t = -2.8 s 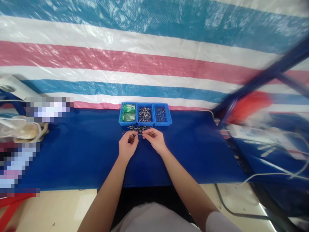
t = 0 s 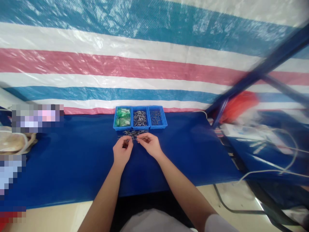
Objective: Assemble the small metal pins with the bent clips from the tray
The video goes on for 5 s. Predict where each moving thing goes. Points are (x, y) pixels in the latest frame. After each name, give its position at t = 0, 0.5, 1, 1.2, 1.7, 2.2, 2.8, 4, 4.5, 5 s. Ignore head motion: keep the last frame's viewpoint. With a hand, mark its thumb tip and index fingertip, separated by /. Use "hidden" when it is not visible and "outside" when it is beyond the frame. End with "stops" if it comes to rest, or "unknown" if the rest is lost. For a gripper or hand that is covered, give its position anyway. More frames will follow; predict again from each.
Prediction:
left hand: (132, 140)/(131, 137) (133, 140)/(131, 137) (133, 140)/(131, 136) (134, 140)/(132, 137) (133, 140)/(131, 137) (132, 140)/(131, 138) (134, 141)/(131, 137) (135, 141)/(135, 138) (134, 141)/(134, 146) (135, 142)/(134, 139)

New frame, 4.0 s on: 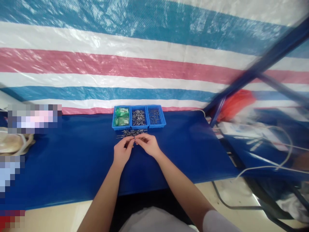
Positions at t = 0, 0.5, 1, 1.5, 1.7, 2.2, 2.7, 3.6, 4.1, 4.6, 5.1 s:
left hand: (134, 140)/(134, 138) (133, 140)/(133, 145) (134, 141)/(133, 138) (133, 141)/(134, 144) (132, 141)/(134, 145) (134, 142)/(133, 138) (134, 141)/(133, 138) (133, 140)/(133, 141) (134, 141)/(133, 138) (133, 141)/(134, 144) (134, 140)/(133, 139)

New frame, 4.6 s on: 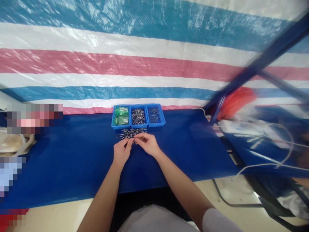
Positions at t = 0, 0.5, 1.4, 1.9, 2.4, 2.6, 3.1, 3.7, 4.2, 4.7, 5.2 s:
right hand: (134, 140)/(134, 138) (135, 139)/(134, 137) (134, 140)/(134, 138) (135, 138)/(135, 137) (134, 141)/(133, 138) (134, 141)/(132, 139) (136, 139)/(136, 138) (136, 138)/(136, 140) (138, 135)/(139, 146) (136, 137)/(136, 140) (135, 139)/(135, 139)

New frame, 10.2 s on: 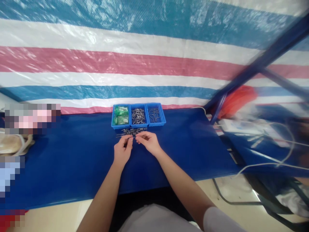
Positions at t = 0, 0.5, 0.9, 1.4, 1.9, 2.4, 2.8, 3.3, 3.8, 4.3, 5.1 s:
right hand: (136, 138)/(136, 136) (136, 137)/(136, 135) (137, 136)/(137, 135) (137, 137)/(136, 135) (137, 136)/(138, 135) (139, 134)/(139, 133) (143, 130)/(143, 124) (141, 136)/(137, 133) (141, 137)/(136, 135) (136, 137)/(136, 132) (136, 135)/(138, 131)

